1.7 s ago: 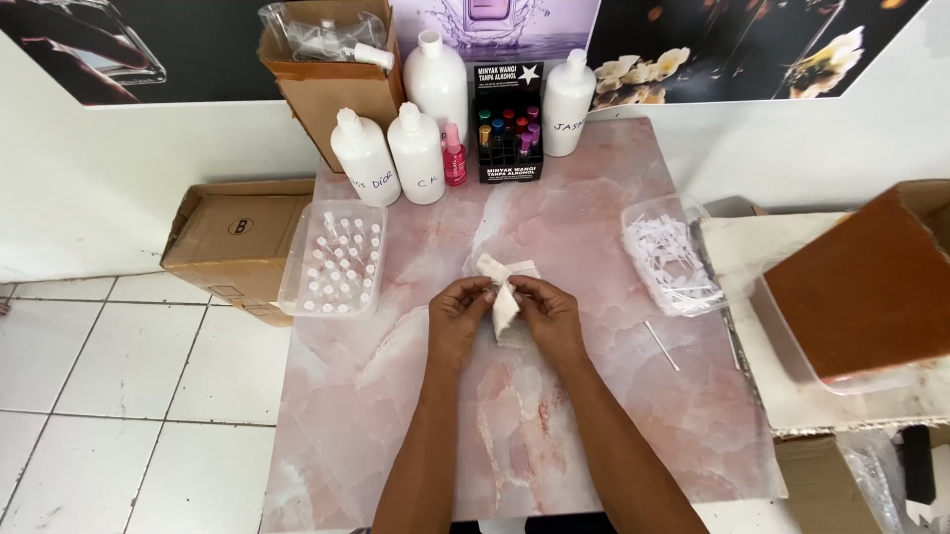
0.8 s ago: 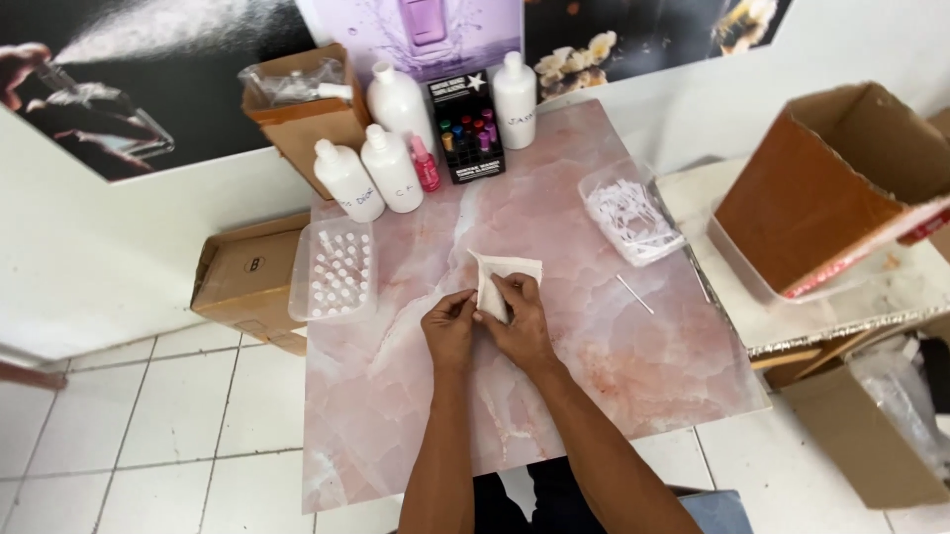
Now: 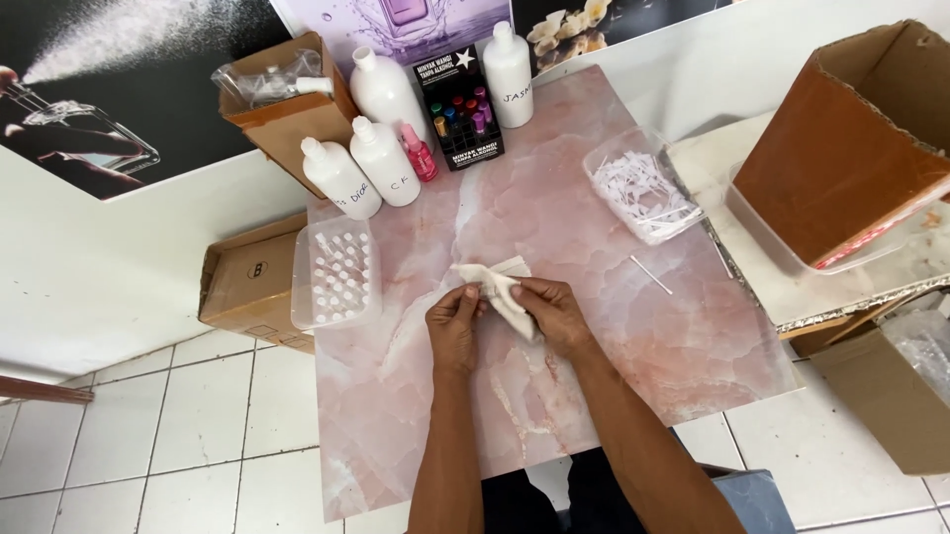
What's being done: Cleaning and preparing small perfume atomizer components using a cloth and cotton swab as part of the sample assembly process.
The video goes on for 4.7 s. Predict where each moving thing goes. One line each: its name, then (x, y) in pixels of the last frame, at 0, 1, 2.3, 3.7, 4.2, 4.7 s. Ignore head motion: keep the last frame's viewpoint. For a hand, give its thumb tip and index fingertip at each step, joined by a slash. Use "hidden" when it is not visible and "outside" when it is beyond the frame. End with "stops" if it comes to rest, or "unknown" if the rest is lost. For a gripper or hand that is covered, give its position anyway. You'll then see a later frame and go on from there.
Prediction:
right hand: (509, 289)/(503, 283) (498, 301)/(486, 290) (497, 302)/(492, 292) (487, 293)/(486, 277) (491, 292)/(492, 284) (489, 293)/(488, 271)

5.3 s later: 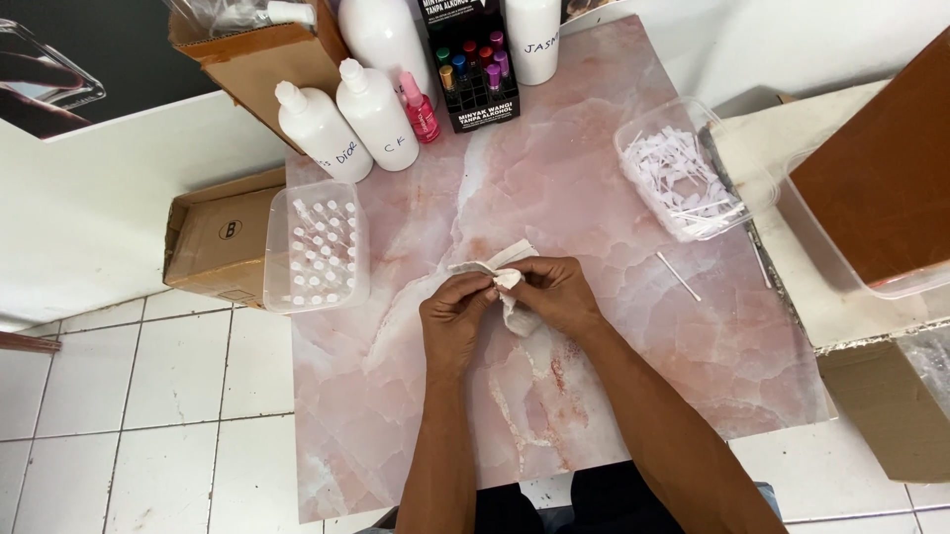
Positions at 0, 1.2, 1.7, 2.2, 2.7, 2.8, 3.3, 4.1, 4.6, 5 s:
white cloth: (508, 279) (491, 258) (491, 264) (489, 251) (494, 263) (495, 261) (493, 262) (484, 259) (489, 267) (488, 274)
left hand: (496, 289)/(491, 279) (487, 282)/(492, 282) (497, 291)/(494, 284) (489, 288)/(486, 278) (483, 281)/(488, 271) (482, 281)/(491, 270) (482, 281)/(488, 277) (480, 288)/(476, 278) (482, 285)/(483, 274) (466, 277)/(472, 270)
right hand: (501, 286)/(497, 273) (497, 292)/(494, 278) (495, 301)/(493, 282) (497, 293)/(493, 274) (494, 299)/(491, 285) (497, 294)/(492, 288) (497, 287)/(500, 275) (479, 318)/(487, 264) (515, 268)/(497, 252) (498, 290)/(486, 272)

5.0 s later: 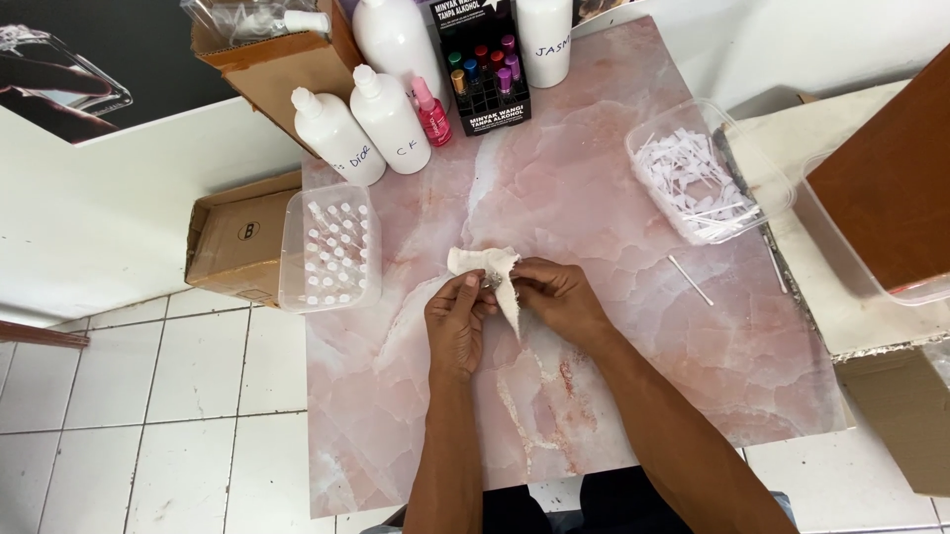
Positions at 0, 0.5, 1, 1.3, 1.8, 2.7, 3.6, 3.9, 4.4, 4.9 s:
left hand: (476, 277)/(482, 270) (500, 290)/(493, 275) (463, 272)/(487, 272) (490, 283)/(489, 270) (493, 284)/(488, 268) (497, 290)/(493, 274) (484, 277)/(490, 275) (500, 290)/(496, 274) (480, 279)/(482, 266) (493, 288)/(490, 275)

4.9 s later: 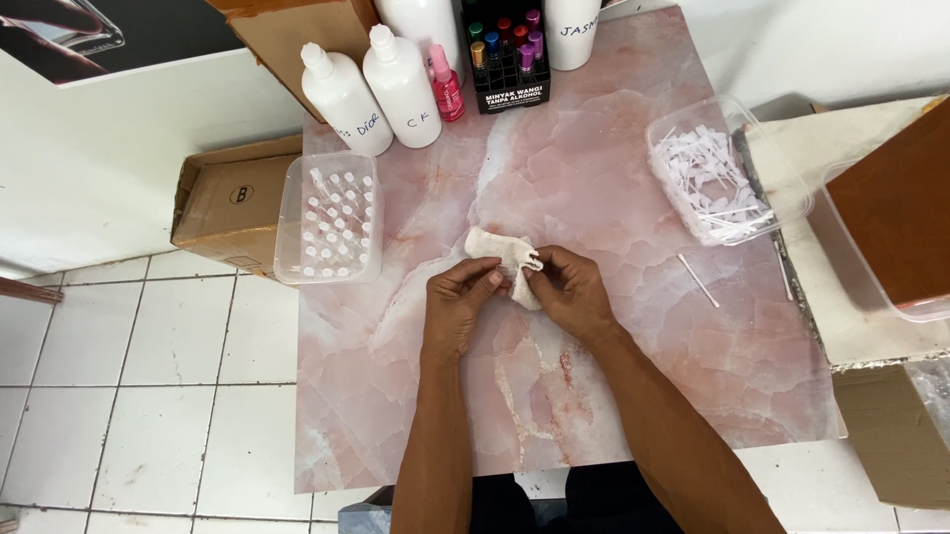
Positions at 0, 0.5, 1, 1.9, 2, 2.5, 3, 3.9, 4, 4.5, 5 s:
white cloth: (511, 258) (515, 261) (509, 260) (504, 260) (507, 256) (503, 255) (512, 260) (516, 263) (515, 262) (510, 280) (519, 287)
right hand: (524, 270)/(517, 265) (520, 271)/(516, 266) (518, 274)/(515, 271) (508, 286)/(505, 272) (510, 279)/(510, 271) (523, 272)/(511, 273) (522, 279)/(515, 273) (518, 274)/(510, 260) (514, 278)/(511, 258) (507, 281)/(499, 267) (523, 276)/(514, 265)

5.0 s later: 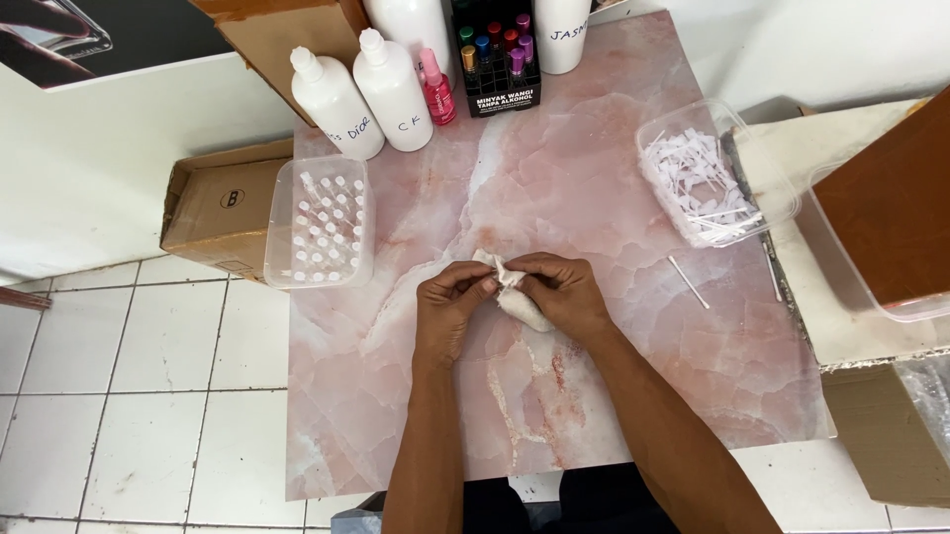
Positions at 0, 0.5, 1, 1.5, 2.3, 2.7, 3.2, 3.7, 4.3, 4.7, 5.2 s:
white cloth: (511, 291) (509, 291) (501, 303) (504, 304) (507, 307) (508, 303) (509, 300) (517, 295) (503, 270) (511, 286) (498, 285)
left hand: (498, 280)/(492, 268) (482, 264)/(483, 264) (491, 266)/(490, 263) (500, 284)/(493, 270) (504, 291)/(497, 274) (491, 275)/(495, 269) (502, 285)/(495, 272) (518, 291)/(501, 288) (498, 276)/(492, 266) stops
right hand: (514, 280)/(505, 270) (533, 254)/(504, 263) (511, 280)/(505, 269) (514, 285)/(510, 276) (509, 289)/(501, 275) (503, 290)/(500, 279) (512, 282)/(504, 270) (521, 275)/(517, 263) (505, 286)/(499, 264) (503, 284)/(499, 262) (552, 247)/(510, 251)

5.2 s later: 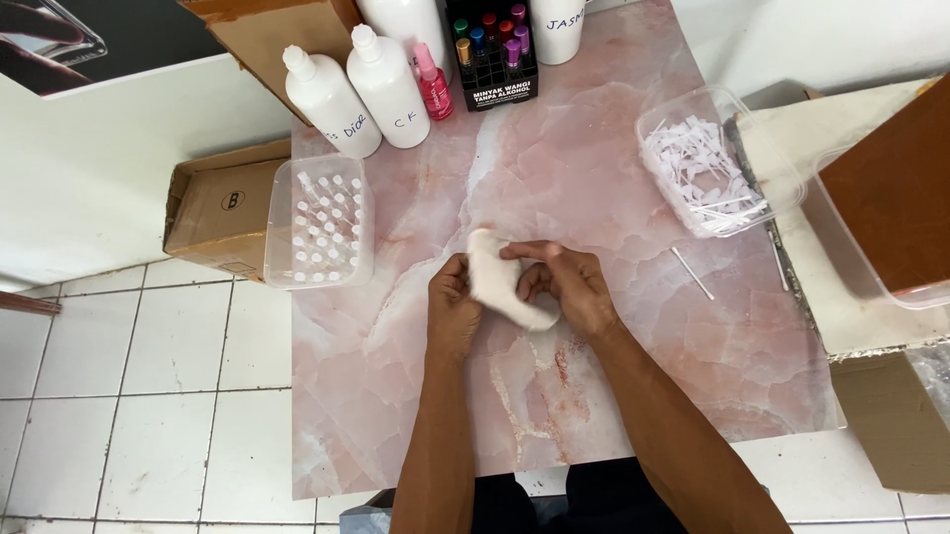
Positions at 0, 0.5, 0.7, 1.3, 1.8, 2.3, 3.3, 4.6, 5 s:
white cloth: (497, 280) (493, 277) (489, 278) (503, 301) (498, 292) (500, 302) (507, 311) (519, 309) (520, 302)
right hand: (550, 241)/(509, 246) (503, 277)/(497, 267) (502, 279)/(498, 269) (503, 286)/(500, 270) (505, 279)/(496, 268) (502, 284)/(499, 270) (503, 296)/(502, 273) (512, 274)/(497, 270) (519, 270)/(506, 266)

